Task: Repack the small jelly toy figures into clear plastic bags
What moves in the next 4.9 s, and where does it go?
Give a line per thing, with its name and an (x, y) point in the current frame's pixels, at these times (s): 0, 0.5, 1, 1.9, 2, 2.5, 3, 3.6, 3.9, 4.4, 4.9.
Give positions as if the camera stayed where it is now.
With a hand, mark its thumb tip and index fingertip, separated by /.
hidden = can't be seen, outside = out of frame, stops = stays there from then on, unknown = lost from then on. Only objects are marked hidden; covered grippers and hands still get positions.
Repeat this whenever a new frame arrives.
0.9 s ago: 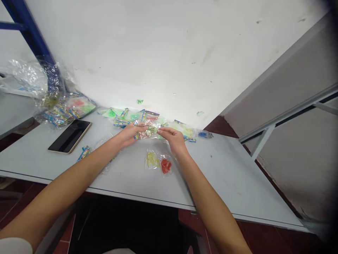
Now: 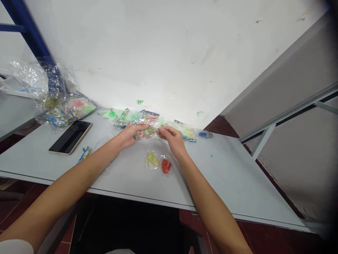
clear header bag with green jelly toy: (148, 131) (153, 148) (150, 143) (151, 142) (151, 141) (151, 144) (151, 142) (156, 130) (162, 127) stops
clear plastic bag with blue header: (87, 153) (87, 153) (87, 153) (87, 153) (87, 153) (87, 153) (87, 153) (87, 153) (87, 153) (87, 153) (94, 169)
left hand: (151, 126)/(151, 125) (157, 134)/(157, 135) (154, 129)/(154, 131) (153, 128)/(150, 132) (154, 128)/(150, 132) (155, 131)/(153, 133) (155, 130)/(151, 133) (143, 122)/(140, 117) (131, 123)/(130, 116) (94, 170)/(79, 151) (99, 171)/(92, 162)
right hand: (161, 129)/(159, 130) (163, 129)/(161, 132) (159, 132)/(158, 130) (162, 132)/(158, 132) (164, 132)/(159, 130) (156, 133)/(160, 140) (157, 132)/(159, 137) (164, 130)/(165, 128) (175, 128)/(177, 120) (154, 141)/(151, 144) (154, 141)/(151, 143)

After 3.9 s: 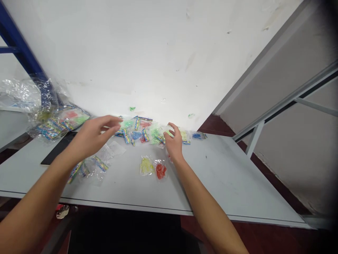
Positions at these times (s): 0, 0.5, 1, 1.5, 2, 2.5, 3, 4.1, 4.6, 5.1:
clear plastic bag with blue header: (84, 173) (84, 173) (87, 179) (124, 137) (137, 137) (138, 138) (136, 139) (137, 138) (137, 138) (138, 141)
left hand: (120, 131)/(120, 124) (86, 180)/(71, 162) (91, 181)/(85, 172) (126, 146)/(122, 146) (143, 143)/(134, 141) (143, 136)/(143, 137) (140, 137)/(141, 136) (144, 137)/(142, 139) (143, 135)/(142, 137) (143, 136)/(144, 139)
right hand: (166, 133)/(168, 124) (147, 146)/(144, 150) (147, 146)/(144, 149) (138, 144)/(140, 137) (148, 139)/(147, 135) (149, 139)/(147, 136) (151, 141)/(146, 139) (150, 140)/(146, 138) (148, 139)/(144, 136) (149, 143)/(146, 142)

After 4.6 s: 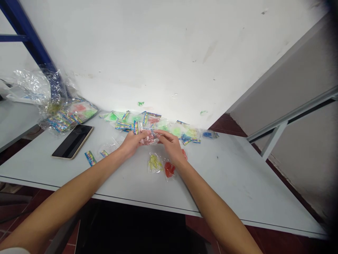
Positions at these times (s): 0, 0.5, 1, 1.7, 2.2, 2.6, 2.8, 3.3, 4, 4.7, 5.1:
clear plastic bag with blue header: (146, 135) (147, 138) (148, 139) (148, 133) (153, 141) (152, 141) (152, 141) (150, 141) (150, 143) stops
yellow jelly toy in clear wrapper: (155, 163) (155, 163) (155, 163) (155, 163) (155, 163) (155, 163) (155, 163) (155, 163) (155, 163) (154, 166) (147, 161)
left hand: (152, 131)/(151, 133) (153, 132)/(153, 136) (155, 135)/(155, 138) (146, 128)/(142, 128) (154, 147)/(157, 122) (148, 141)/(154, 128) (149, 142)/(154, 131) (146, 139)/(151, 131) (143, 136)/(145, 123) stops
right hand: (158, 135)/(153, 133) (158, 140)/(155, 139) (155, 141)/(150, 138) (155, 139)/(155, 128) (153, 144)/(151, 131) (150, 145)/(149, 131) (151, 143)/(148, 134) (156, 139)/(153, 137) (156, 153)/(156, 156) (152, 158)/(151, 160) (150, 152)/(146, 151)

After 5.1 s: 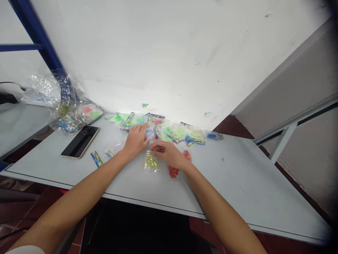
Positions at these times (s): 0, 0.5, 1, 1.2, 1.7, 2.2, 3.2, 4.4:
yellow jelly toy in clear wrapper: (152, 162) (153, 164) (154, 167) (154, 170) (156, 167) (169, 137) (167, 143) (170, 144)
left hand: (145, 137)/(148, 124) (146, 136)/(149, 125) (145, 134)/(149, 124) (146, 135)/(148, 124) (145, 136)/(146, 123) (151, 142)/(156, 130) (152, 144)/(157, 128) (153, 145)/(156, 128)
right hand: (154, 153)/(150, 152) (153, 159)/(149, 152) (154, 163)/(152, 162) (155, 164)/(151, 163) (157, 165)/(153, 164) (171, 133)/(171, 132) (169, 137)/(168, 137) (170, 141)/(168, 142)

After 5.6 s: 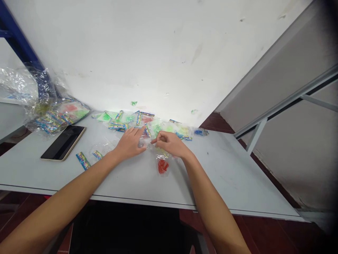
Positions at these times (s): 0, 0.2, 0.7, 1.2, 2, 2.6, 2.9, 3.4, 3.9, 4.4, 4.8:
clear plastic bag with blue header: (147, 144) (147, 144) (147, 144) (147, 145) (148, 144) (146, 148) (143, 154) (139, 153) (139, 155) (136, 153) (139, 153)
yellow jelly toy in clear wrapper: (160, 148) (160, 149) (162, 144) (158, 142) (155, 142) (153, 141) (154, 142) (151, 142) (150, 143) (149, 141) (148, 142)
left hand: (144, 144)/(147, 127) (144, 144)/(149, 128) (145, 145)/(150, 129) (147, 147)/(150, 130) (147, 147)/(148, 129) (155, 149)/(150, 130) (151, 141)/(150, 143) (150, 138)/(150, 142) (151, 141)/(151, 142) (149, 136)/(151, 137) (149, 135)/(151, 138)

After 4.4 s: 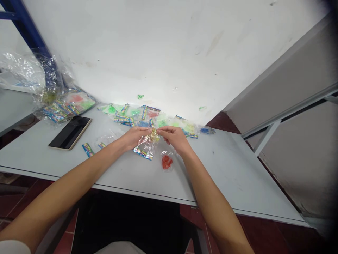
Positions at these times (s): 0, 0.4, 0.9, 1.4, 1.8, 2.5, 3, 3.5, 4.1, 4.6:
clear plastic bag with blue header: (146, 146) (149, 147) (147, 147) (149, 148) (146, 149) (145, 155) (152, 152) (160, 143) (154, 144) (152, 144)
yellow jelly toy in clear wrapper: (154, 136) (153, 136) (150, 139) (152, 142) (149, 144) (146, 149) (149, 146) (155, 138) (150, 142) (150, 143)
left hand: (155, 130)/(157, 132) (156, 130)/(157, 133) (155, 129)/(157, 132) (156, 136)/(158, 131) (156, 137)/(156, 129) (155, 135)/(157, 131) (152, 134)/(153, 128) (152, 130)/(151, 131) (153, 134)/(147, 132) (152, 127)/(149, 133)
right hand: (158, 131)/(157, 133) (158, 131)/(157, 133) (160, 136)/(152, 137) (161, 133)/(155, 133) (157, 136)/(154, 137) (156, 141)/(153, 144) (152, 141)/(153, 134) (159, 131)/(160, 127) (156, 135)/(155, 129) (155, 136)/(154, 130)

